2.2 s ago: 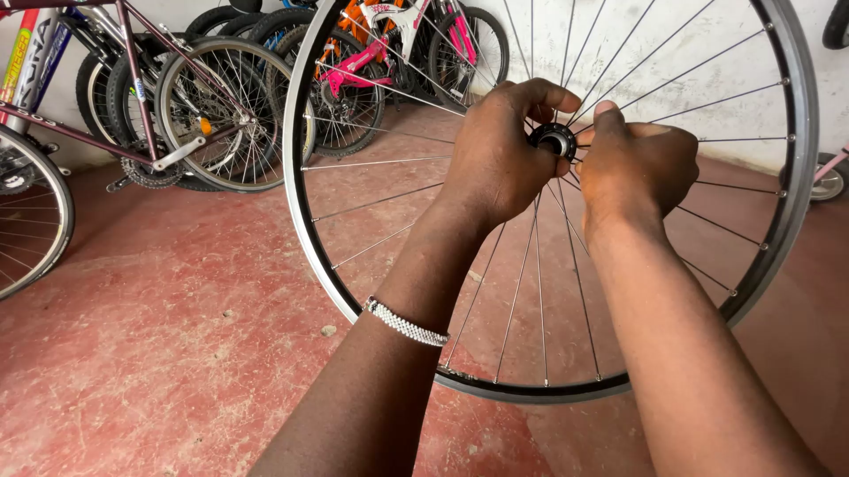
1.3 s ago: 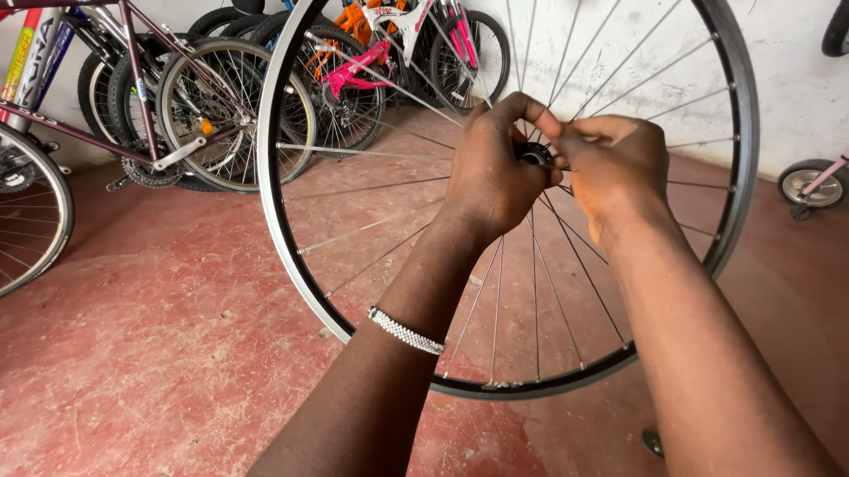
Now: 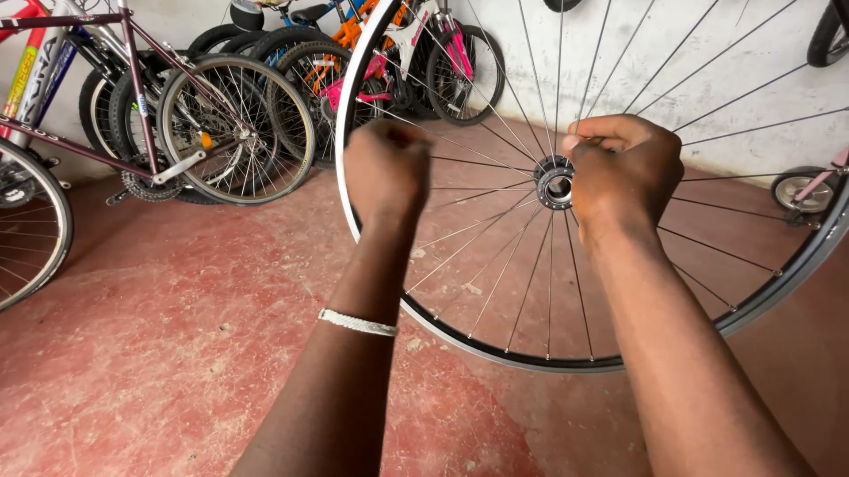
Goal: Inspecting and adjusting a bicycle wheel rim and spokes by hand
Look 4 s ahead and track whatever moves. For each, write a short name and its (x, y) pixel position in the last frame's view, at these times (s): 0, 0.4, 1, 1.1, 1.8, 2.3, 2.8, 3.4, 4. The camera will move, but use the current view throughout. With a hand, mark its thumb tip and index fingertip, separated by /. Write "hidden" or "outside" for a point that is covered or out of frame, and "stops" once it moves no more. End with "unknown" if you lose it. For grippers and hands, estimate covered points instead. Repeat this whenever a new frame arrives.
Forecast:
black spoked bicycle wheel without tire: (556, 180) (571, 179) (587, 197) (586, 200) (581, 202) (579, 191) (569, 185) (571, 167) (564, 187)
small round metal spoke wrench: hidden hidden (656, 197) (656, 204) (645, 228) (620, 230) (605, 223) hidden hidden
left hand: (416, 151)/(422, 145) (359, 139)/(362, 178) (415, 124)/(402, 154) (415, 123)/(405, 148) (413, 127)/(392, 134) (380, 125)/(384, 160) (356, 133)/(377, 180) (347, 109)/(367, 161) (364, 109)/(379, 162)
right hand: (572, 148)/(578, 131) (600, 134)/(608, 126) (665, 172)/(663, 168) (668, 171)/(664, 173) (675, 218)/(677, 211) (619, 225)/(626, 227) (607, 213)/(617, 218) (609, 181)/(591, 203) (590, 188)/(597, 196)

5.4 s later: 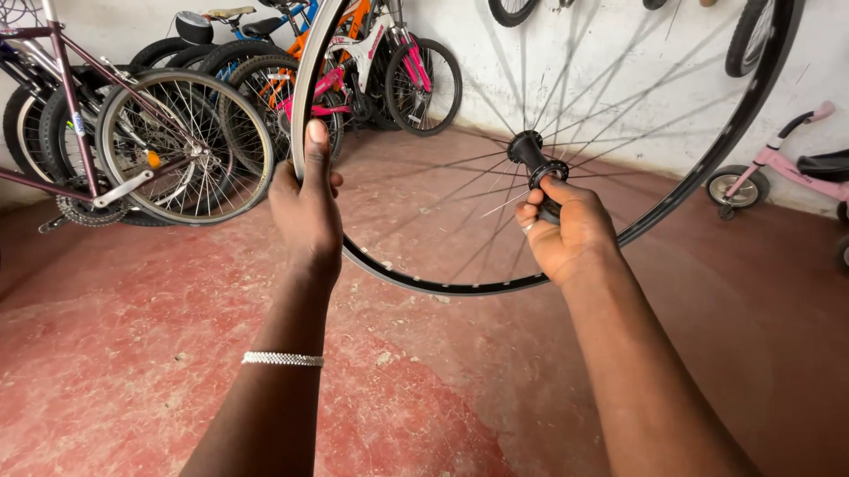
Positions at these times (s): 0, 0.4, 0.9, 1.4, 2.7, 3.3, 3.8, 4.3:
black spoked bicycle wheel without tire: (536, 160) (544, 163) (533, 177) (531, 195) (502, 291) (438, 370) (445, 379) (443, 384)
small round metal spoke wrench: (549, 212) (550, 216) (556, 235) hidden hidden (498, 313) (483, 310) (481, 313)
left hand: (318, 127)/(327, 168) (330, 151)/(349, 190) (331, 146)/(333, 189) (360, 139)/(349, 190) (414, 199)/(397, 187) (440, 270)/(443, 248) (446, 286)/(450, 265) (445, 266)/(445, 293)
right hand: (543, 175)/(549, 176) (551, 171)/(547, 174) (546, 189)/(537, 206) (547, 215)/(554, 237) (518, 316)/(522, 314) (484, 304)/(487, 296) (478, 305)/(475, 298) (476, 315)/(465, 299)

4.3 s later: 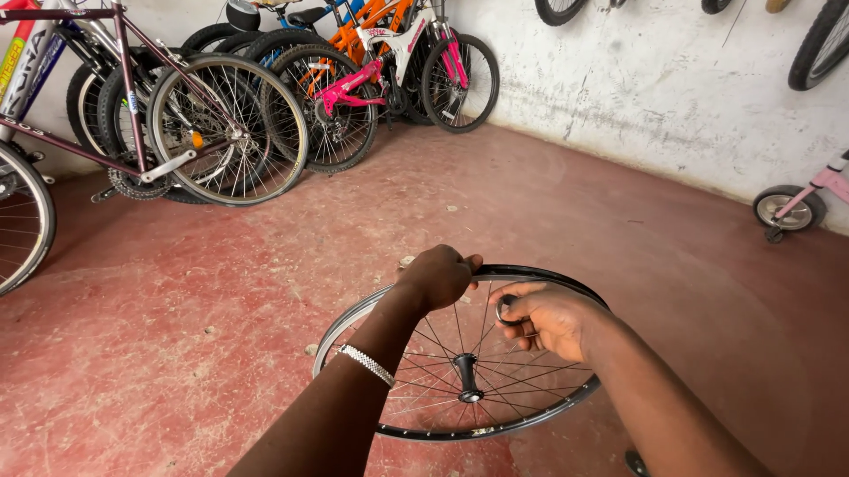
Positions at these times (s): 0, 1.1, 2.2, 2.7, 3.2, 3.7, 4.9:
small round metal spoke wrench: (509, 310) (512, 307) (498, 309) (491, 317) (488, 318) (488, 309) (482, 286)
left hand: (478, 261)/(475, 287) (468, 272)/(450, 284) (480, 268)/(472, 273) (482, 267)/(469, 277) (485, 270)/(471, 281) (486, 270)/(479, 278) (480, 268)/(479, 274)
right hand: (504, 312)/(493, 295) (495, 290)/(502, 288) (499, 307)/(491, 297) (497, 323)/(493, 307) (495, 326)/(494, 311) (497, 311)/(495, 305) (486, 293)/(494, 285)

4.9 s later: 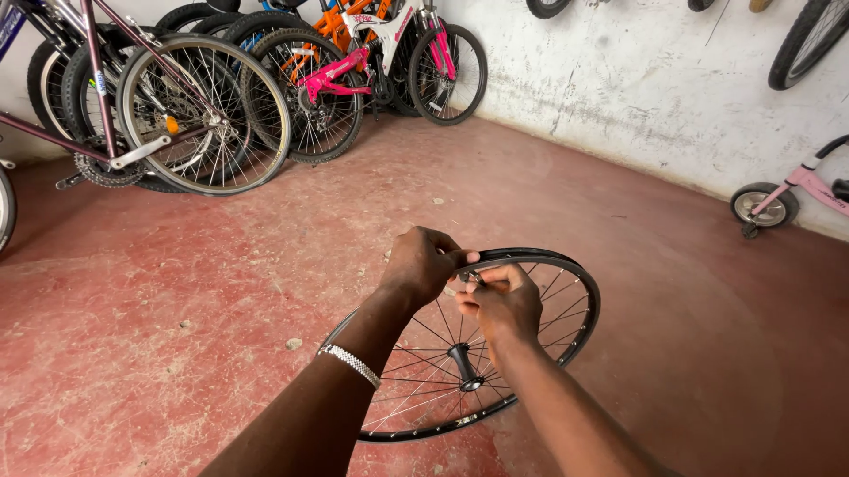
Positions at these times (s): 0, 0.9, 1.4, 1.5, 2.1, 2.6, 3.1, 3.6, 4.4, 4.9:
left hand: (469, 259)/(467, 266) (470, 260)/(472, 264) (464, 263)/(475, 265) (462, 261)/(473, 262) (470, 259)/(472, 262) (474, 268)/(477, 272) (484, 304)/(497, 266) (476, 291)/(483, 263) (489, 278)/(469, 274) (473, 288)/(460, 273)
right hand: (475, 285)/(482, 277) (477, 290)/(460, 280) (466, 292)/(464, 277) (469, 292)/(463, 279) (475, 280)/(461, 275) (479, 280)/(472, 275) (489, 270)/(486, 283) (464, 312)/(464, 284) (481, 301)/(471, 301) (487, 299)/(461, 294)

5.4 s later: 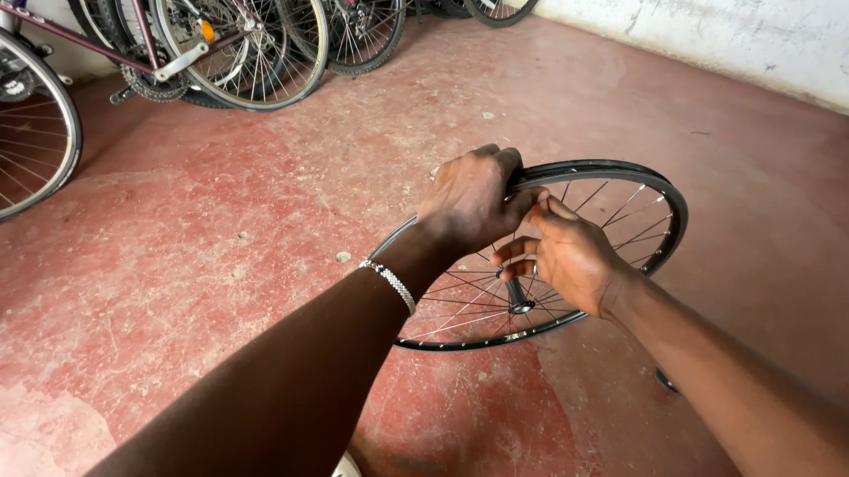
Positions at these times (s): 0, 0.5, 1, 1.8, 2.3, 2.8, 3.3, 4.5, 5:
black spoked bicycle wheel without tire: (515, 290) (497, 296) (498, 294) (511, 295) stops
left hand: (525, 200)/(510, 185) (517, 202)/(511, 187) (520, 195)/(513, 176) (547, 212)/(552, 181) (550, 212)/(559, 176) (543, 210)/(560, 179) (542, 206)/(527, 171) (549, 196)/(548, 179) (544, 214)/(557, 178)
right hand: (534, 200)/(515, 215) (516, 212)/(516, 208) (517, 200)/(499, 201) (542, 208)/(548, 208) (537, 209)/(542, 205) (542, 210)/(552, 212) (555, 192)/(536, 198) (541, 201)/(535, 199) (545, 205)/(556, 211)

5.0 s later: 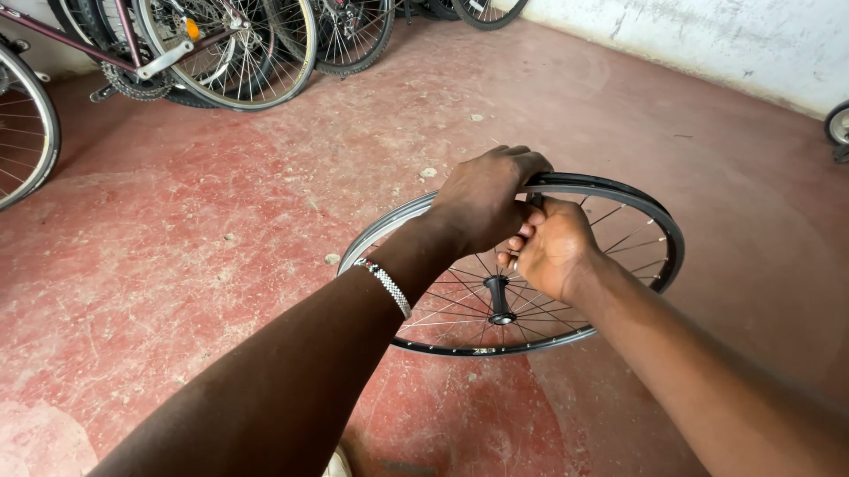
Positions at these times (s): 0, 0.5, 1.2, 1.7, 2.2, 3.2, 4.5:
left hand: (529, 217)/(542, 182) (528, 216)/(531, 182) (520, 198)/(505, 175) (540, 202)/(538, 179) (537, 216)/(549, 190) (538, 205)/(526, 176) (532, 207)/(528, 182)
right hand: (530, 208)/(541, 214) (522, 211)/(536, 213) (509, 222)/(495, 203) (519, 214)/(516, 206) (533, 208)/(547, 217) (530, 204)/(519, 196) (542, 194)/(535, 196)

